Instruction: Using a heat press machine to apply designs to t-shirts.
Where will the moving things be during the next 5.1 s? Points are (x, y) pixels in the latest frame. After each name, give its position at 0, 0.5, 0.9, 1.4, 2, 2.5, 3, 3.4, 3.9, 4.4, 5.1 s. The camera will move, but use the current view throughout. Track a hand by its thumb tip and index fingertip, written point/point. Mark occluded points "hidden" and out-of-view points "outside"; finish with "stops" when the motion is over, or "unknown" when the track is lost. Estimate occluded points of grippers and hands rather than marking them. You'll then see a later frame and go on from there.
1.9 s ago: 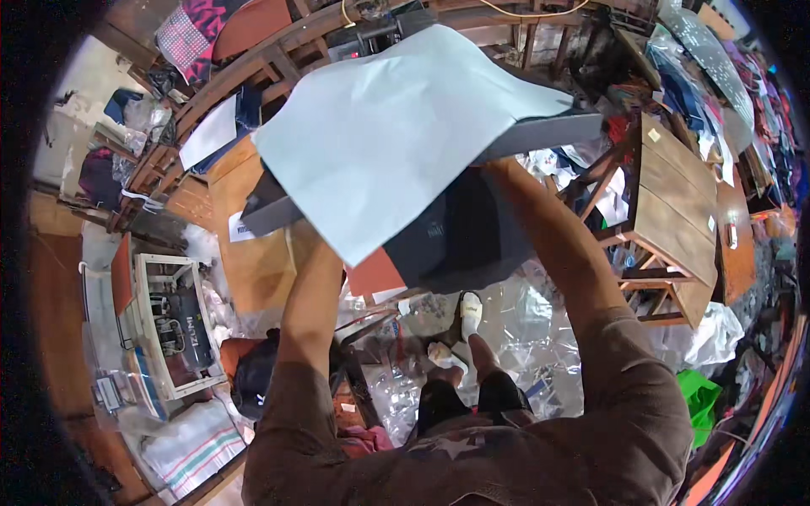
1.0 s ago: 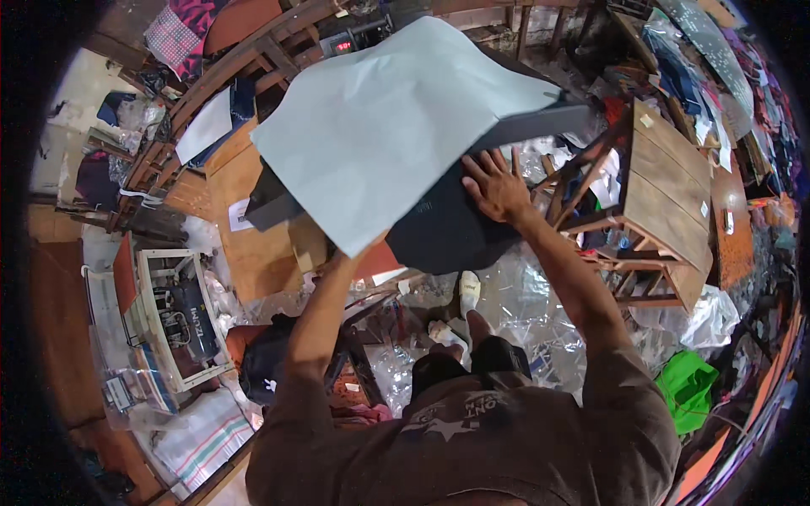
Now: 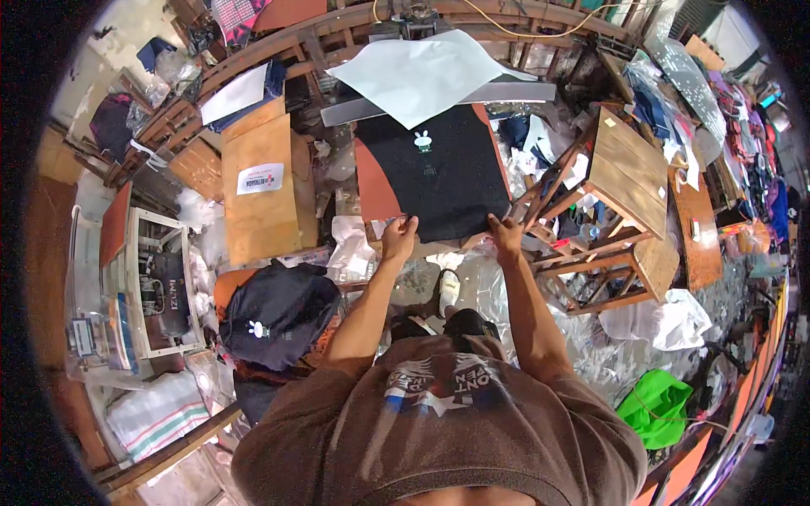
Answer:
white cover sheet: (420, 73) (420, 73) (418, 107) (415, 204) (416, 176) (426, 161) (421, 157) (421, 157) hidden hidden hidden
black t-shirt with bunny print: (437, 171) (471, 197) (471, 197) (471, 197) (471, 197) (471, 197) (471, 197) (471, 197) hidden hidden hidden
heat press upper plate with lever: (487, 91) (487, 91) (487, 91) (487, 91) (487, 91) (487, 91) (487, 91) (435, 101) (430, 144) (435, 150) (434, 149)
left hand: (417, 219)/(412, 224) (369, 162)/(423, 169) (396, 202)/(405, 201) (351, 256)/(350, 246) (384, 200)/(383, 204) (387, 174)/(374, 174) (398, 183)/(378, 172) (389, 217)/(380, 212) (373, 287)/(370, 288) (377, 296)/(374, 294) (397, 323)/(394, 322)
right hand: (489, 215)/(491, 222) (471, 237)/(467, 239) (529, 130)/(482, 133) (480, 184)/(475, 182) (472, 122)/(470, 117) (545, 151)/(538, 153) outside outside (433, 187)/(454, 159) (432, 217)/(443, 197) (429, 214)/(441, 194)

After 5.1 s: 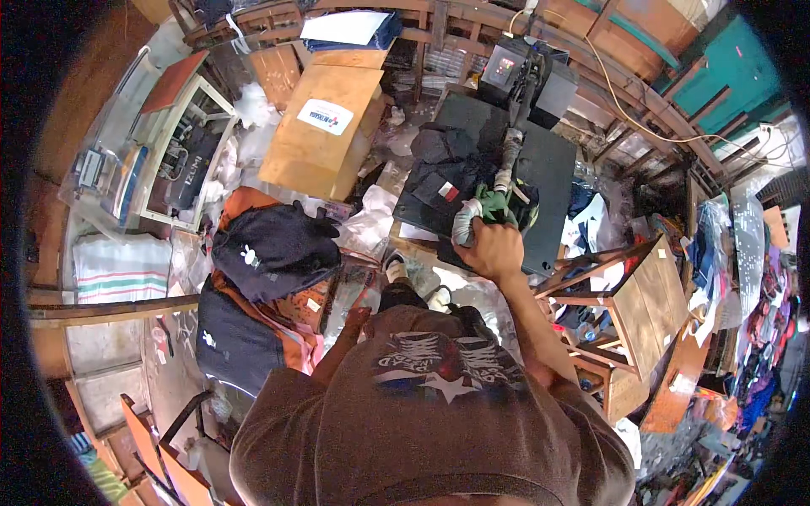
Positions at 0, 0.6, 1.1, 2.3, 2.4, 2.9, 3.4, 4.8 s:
heat press upper plate with lever: (496, 180) (496, 175) (493, 177) (497, 178) (498, 177) (500, 175) (502, 175) (537, 162)
dark wiping cloth: (440, 144) (440, 144) (440, 144) (440, 144) (440, 144) (440, 144) (440, 144) (561, 99)
left hand: (376, 311)/(373, 308) (373, 303)/(374, 302) (371, 309)/(369, 304) (408, 212)/(413, 216) (442, 191)/(449, 189) (462, 191)/(478, 176) (460, 212)/(479, 172) (555, 72)/(539, 71)
right hand: (458, 245)/(479, 233) (457, 245)/(477, 234) (457, 248)/(478, 236) (458, 245)/(476, 202) (457, 246)/(477, 200) (455, 246)/(485, 198) (457, 244)/(485, 194) outside

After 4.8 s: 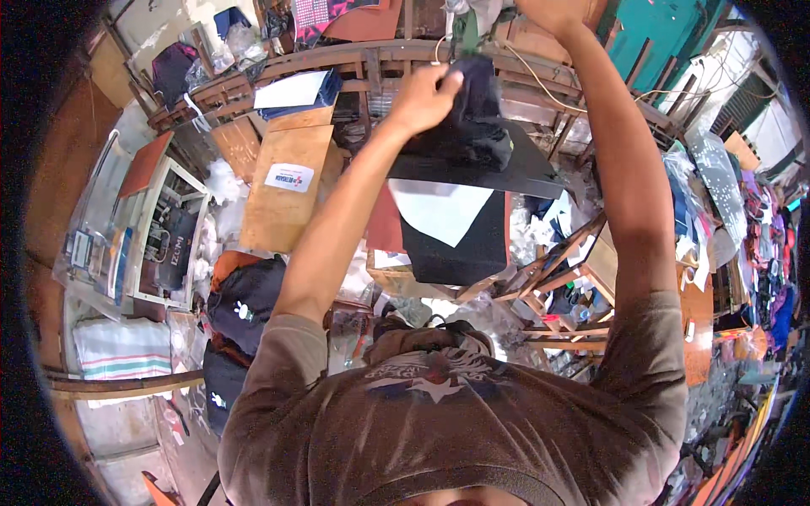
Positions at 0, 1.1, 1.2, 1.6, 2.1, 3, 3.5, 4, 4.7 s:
dark wiping cloth: (475, 101) (468, 186) (424, 210) (448, 199) (422, 202) (467, 192) (484, 196) (444, 144) hidden
left hand: (460, 79)/(449, 84) (439, 252)/(423, 224) (441, 256)/(423, 227) (438, 262)/(422, 235) (438, 263)/(423, 238) (362, 357)/(361, 358) (372, 373)/(371, 377) (372, 341)/(367, 334) (376, 361)/(375, 369)
right hand: outside (465, 204)/(465, 188) (446, 212)/(439, 193) (435, 209)/(429, 195) (438, 216)/(436, 204) (428, 212)/(417, 205) (465, 208)/(469, 207) (485, 139)/(479, 128) (375, 217)/(377, 205)

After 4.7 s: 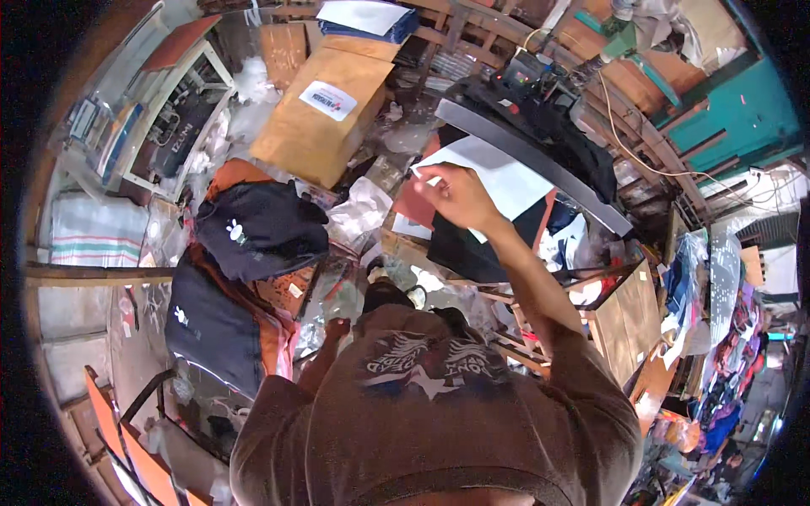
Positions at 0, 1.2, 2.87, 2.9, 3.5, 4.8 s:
white cover sheet: (496, 180) (495, 186) (626, 169) (625, 167) (553, 128) (539, 121)
black t-shirt with bunny print: (466, 250) (466, 250) (466, 250) (466, 250) (466, 250) (480, 213)
left hand: (351, 315)/(346, 323) (343, 307)/(344, 312) (439, 210)/(432, 200) (432, 217)/(425, 209) (369, 260)/(366, 257) (437, 254)/(431, 257)
right hand: (424, 187)/(428, 173) (444, 161)/(445, 161) (660, 148)/(654, 154) (655, 137)/(650, 143) (490, 45)/(499, 53) (495, 271)/(499, 271)

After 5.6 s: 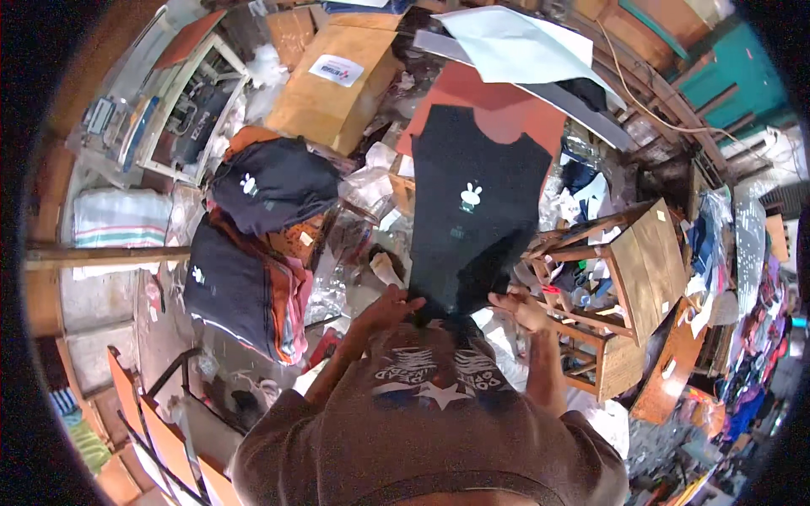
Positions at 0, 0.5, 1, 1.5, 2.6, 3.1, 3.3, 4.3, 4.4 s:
black t-shirt with bunny print: (471, 215) (242, 299) (140, 276) (114, 262) (157, 315) (174, 310) (164, 313) (147, 301) (147, 301)
left hand: (425, 298)/(417, 303) (213, 317)/(242, 334) (87, 277)/(96, 267) (86, 275)/(93, 268) (226, 334)/(236, 328) (263, 337)/(270, 336) (259, 337)/(267, 338) (272, 329)/(263, 327) (271, 327)/(268, 326)
right hand: (496, 300)/(505, 304) (445, 161)/(427, 149) (103, 178)/(110, 180) (106, 198)/(114, 196) (236, 264)/(245, 267) (262, 268)/(273, 269) (263, 269)/(274, 269) (258, 246)/(266, 242) (247, 215)/(248, 211)

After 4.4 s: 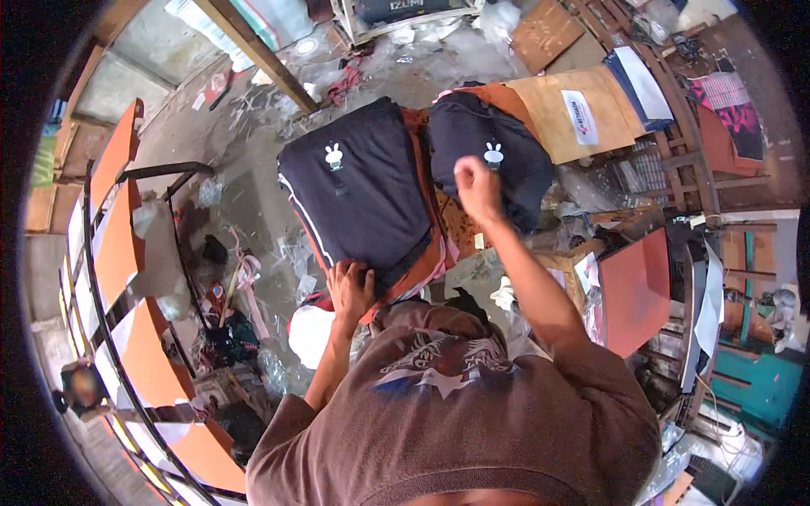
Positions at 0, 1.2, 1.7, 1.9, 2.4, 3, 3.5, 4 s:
black t-shirt with bunny print: (496, 152) (484, 167) (497, 161) (498, 159) (485, 164) (496, 146) (508, 127) (562, 112)
left hand: (369, 273)/(363, 267) (364, 267)/(359, 265) (366, 242)/(360, 241) (373, 229)/(367, 228) (484, 105)/(486, 91) (466, 98)/(447, 82) (455, 59)/(446, 57) outside
right hand: (458, 169)/(461, 166) (496, 141)/(506, 138) (508, 108)/(516, 103) (506, 100)/(518, 98) (493, 102)/(495, 104) (577, 111)/(569, 111) (631, 90)/(621, 83) (739, 118)/(729, 95)

